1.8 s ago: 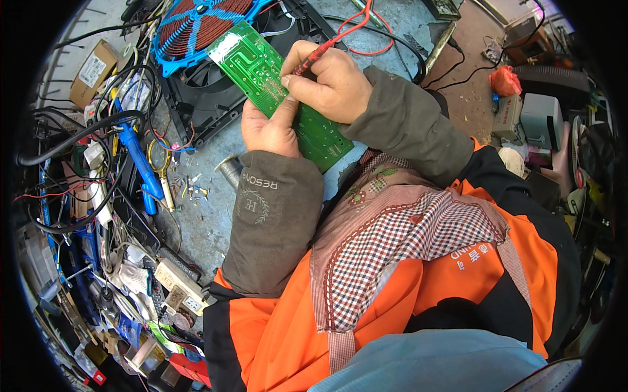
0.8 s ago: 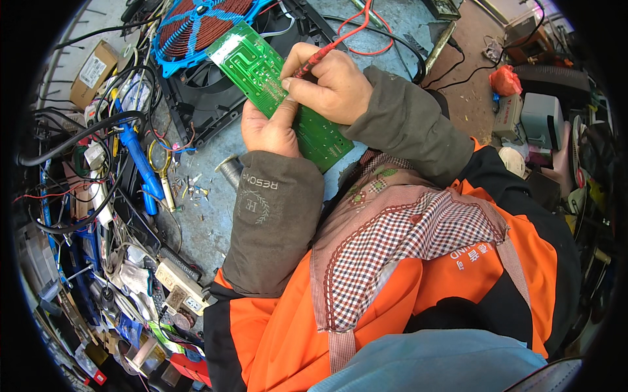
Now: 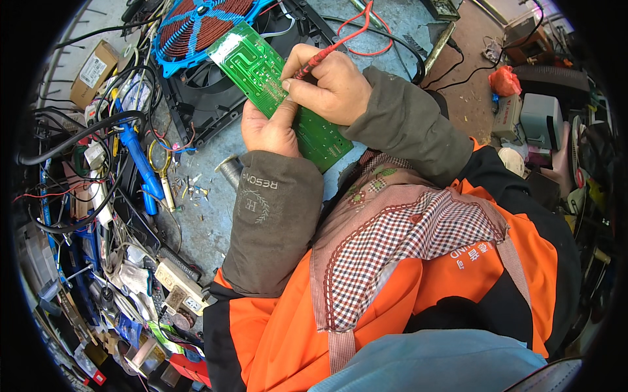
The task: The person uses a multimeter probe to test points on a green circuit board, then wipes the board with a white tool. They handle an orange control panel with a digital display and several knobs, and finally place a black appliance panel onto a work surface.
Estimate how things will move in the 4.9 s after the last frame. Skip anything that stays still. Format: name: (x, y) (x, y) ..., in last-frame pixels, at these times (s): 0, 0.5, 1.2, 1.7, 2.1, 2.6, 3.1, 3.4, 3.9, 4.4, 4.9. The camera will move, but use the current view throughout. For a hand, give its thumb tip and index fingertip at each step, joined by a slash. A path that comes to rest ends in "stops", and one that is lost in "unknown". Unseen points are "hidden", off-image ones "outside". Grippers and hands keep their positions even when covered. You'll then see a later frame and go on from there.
red multimeter probe: (313, 62) (320, 28) (351, 75) stops
white toothbrush: hidden outside (331, 42) (310, 81) (308, 85) (311, 86) (318, 92) (325, 100) (301, 76) (314, 83) (307, 93)
left hand: (293, 91)/(281, 77) (286, 96)/(279, 82) (252, 91)/(270, 76) (246, 93)/(269, 79) (245, 94)/(267, 81) (256, 95)/(269, 81) (281, 101)/(274, 80) stops
right hand: (290, 85)/(289, 81) (307, 56)/(324, 70) outside (346, 104)/(324, 88) (343, 109)/(319, 92) (345, 109)/(324, 92) (352, 105)/(326, 88) (355, 110)/(332, 94) (341, 102)/(317, 84) (349, 101)/(327, 85) (343, 112)/(320, 94)

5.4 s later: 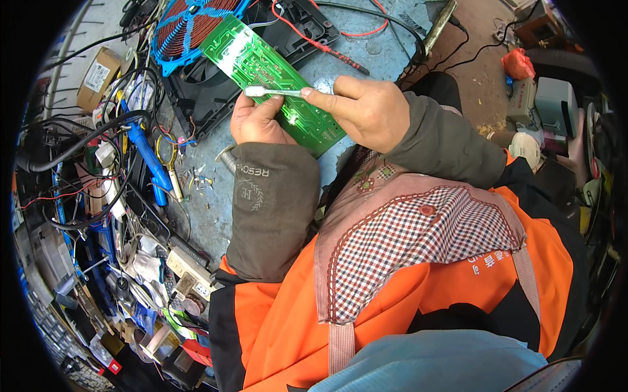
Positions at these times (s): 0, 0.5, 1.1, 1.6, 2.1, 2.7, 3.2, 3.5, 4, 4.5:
circuit board with green back and orange display side: (273, 84) (271, 84) (270, 82) (271, 85) (268, 84) (268, 84) (268, 84) (268, 84) (270, 84) (261, 91)
white toothbrush: (295, 93) (312, 56) (333, 8) (332, 9) (332, 9) (332, 10) (332, 10) (332, 10) (352, 16) (342, 25)
left hand: (276, 93)/(267, 71) (280, 97)/(268, 73) (276, 102)/(264, 75) (272, 100)/(264, 75) (273, 95)/(263, 76) (275, 94)/(264, 75) (275, 96)/(264, 75) (265, 95)/(258, 76) (229, 90)/(249, 73) (222, 104)/(229, 97)
right hand: (338, 99)/(311, 83) (350, 79)/(331, 61) (360, 23)/(348, 5) (356, 28)/(348, 7) (356, 27)/(347, 7) (356, 29)/(348, 8) (355, 29)/(347, 8) (355, 29)/(347, 8) (368, 24)/outside (352, 25)/(344, 1)

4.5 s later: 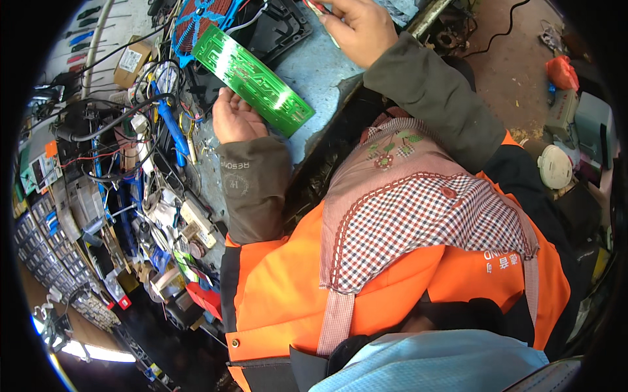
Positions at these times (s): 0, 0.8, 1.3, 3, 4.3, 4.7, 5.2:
circuit board with green back and orange display side: (253, 79) (258, 85) (253, 79) (220, 55) (225, 55) (230, 50) (230, 50)
white toothbrush: (322, 18) (326, 2) outside outside stops
left hand: (222, 90)/(231, 83) (266, 166)/(260, 167) (272, 100)/(247, 94) (194, 102)/(195, 96) (196, 107)/(194, 97) (196, 106)/(193, 101) (196, 108)/(193, 103)
right hand: (331, 17)/outside (335, 20)/(325, 10) (327, 18)/(319, 5) (295, 25)/outside (296, 27)/(275, 2) stops

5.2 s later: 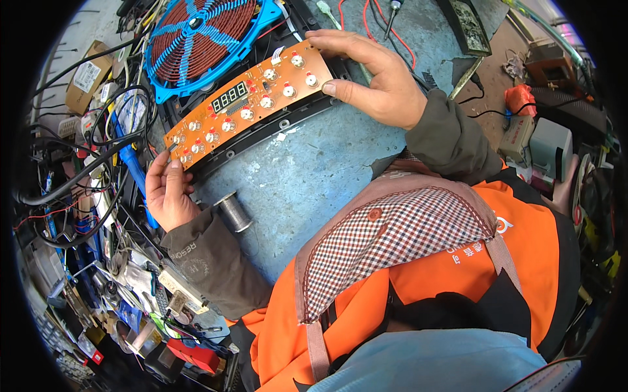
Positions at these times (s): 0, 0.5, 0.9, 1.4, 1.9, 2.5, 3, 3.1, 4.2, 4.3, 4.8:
left hand: (172, 162)/(165, 153) (173, 162)/(166, 153) (170, 162)/(161, 153) (168, 159)/(162, 146) (168, 159)/(159, 143) (160, 161)/(159, 142) (165, 163)/(165, 149) (164, 163)/(164, 149) (171, 160)/(174, 146) stops
right hand: (333, 84)/(313, 41) (332, 87)/(313, 41) (329, 86)/(315, 33) (322, 84)/(309, 36) (319, 86)/(306, 37) (333, 69)/(304, 34) (324, 87)/(305, 39) (325, 88)/(305, 39) (337, 85)/(312, 37) stops

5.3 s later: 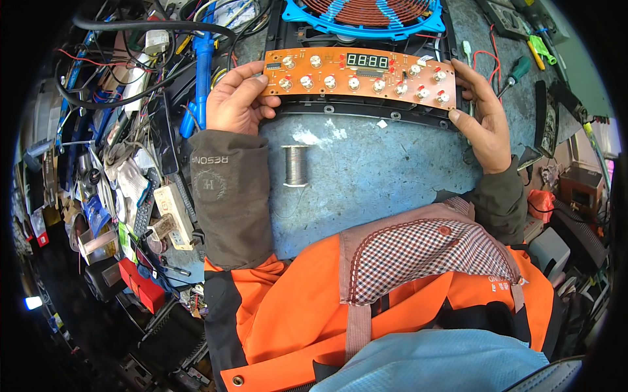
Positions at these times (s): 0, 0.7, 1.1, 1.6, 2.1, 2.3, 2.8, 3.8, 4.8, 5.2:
circuit board with green back and orange display side: (361, 73) (375, 74) (376, 74) (376, 77) (375, 75) (377, 78) (378, 79) (377, 69) (425, 75) (413, 85)
left hand: (262, 77)/(265, 66) (264, 80)/(258, 59) (263, 81)/(258, 59) (264, 82)/(258, 60) (266, 83)/(259, 61) (267, 84)/(260, 61) (268, 84)/(265, 62) (263, 84)/(260, 62) (252, 81)/(245, 63) (229, 75)/(223, 65)
right hand: (454, 113)/(454, 63) (451, 112)/(452, 63) (452, 113)/(453, 64) (453, 119)/(454, 65) (453, 119)/(453, 66) (454, 123)/(456, 70) (455, 128)/(455, 78) (453, 113)/(454, 65) (447, 109)/(453, 66) (465, 84)/(464, 62)

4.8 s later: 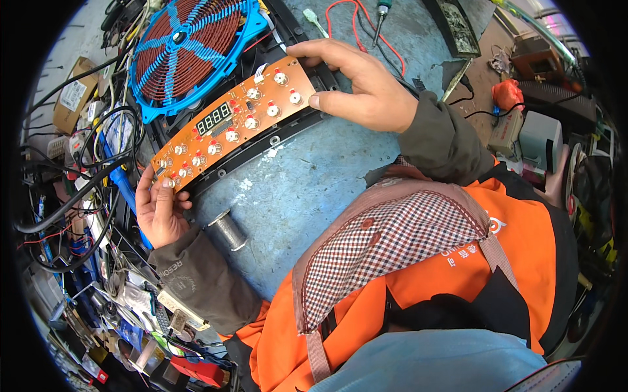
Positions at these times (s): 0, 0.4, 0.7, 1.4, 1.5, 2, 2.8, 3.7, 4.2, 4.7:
circuit board with green back and orange display side: (231, 121) (224, 145) stops
black induction cooker base with blue-framed coil: (206, 78) (206, 78) (206, 78) (206, 78) (206, 78) (174, 86) (176, 73) (257, 126) stops
spool of solder wire: (229, 231) (229, 231) (229, 231) (158, 211) hidden hidden hidden (179, 273) hidden hidden
left hand: (163, 182)/(152, 167) (146, 188)/(139, 179) (114, 203)/(105, 196) (158, 200)/(149, 194) (153, 177)/(146, 173) (136, 170)/(133, 178) (150, 156)/(146, 167) (217, 216)/(209, 209) (249, 258)/(266, 223) (232, 238)/(226, 216)
right hand: (317, 98)/(295, 52) (329, 54)/(315, 32) (308, 47)/(291, 39) (291, 4)/outside (279, 33)/(272, 24) (259, 79)/(251, 64) (252, 84)/(248, 65) (355, 104)/(353, 82) (441, 177)/(439, 173) (480, 158)/(479, 150)

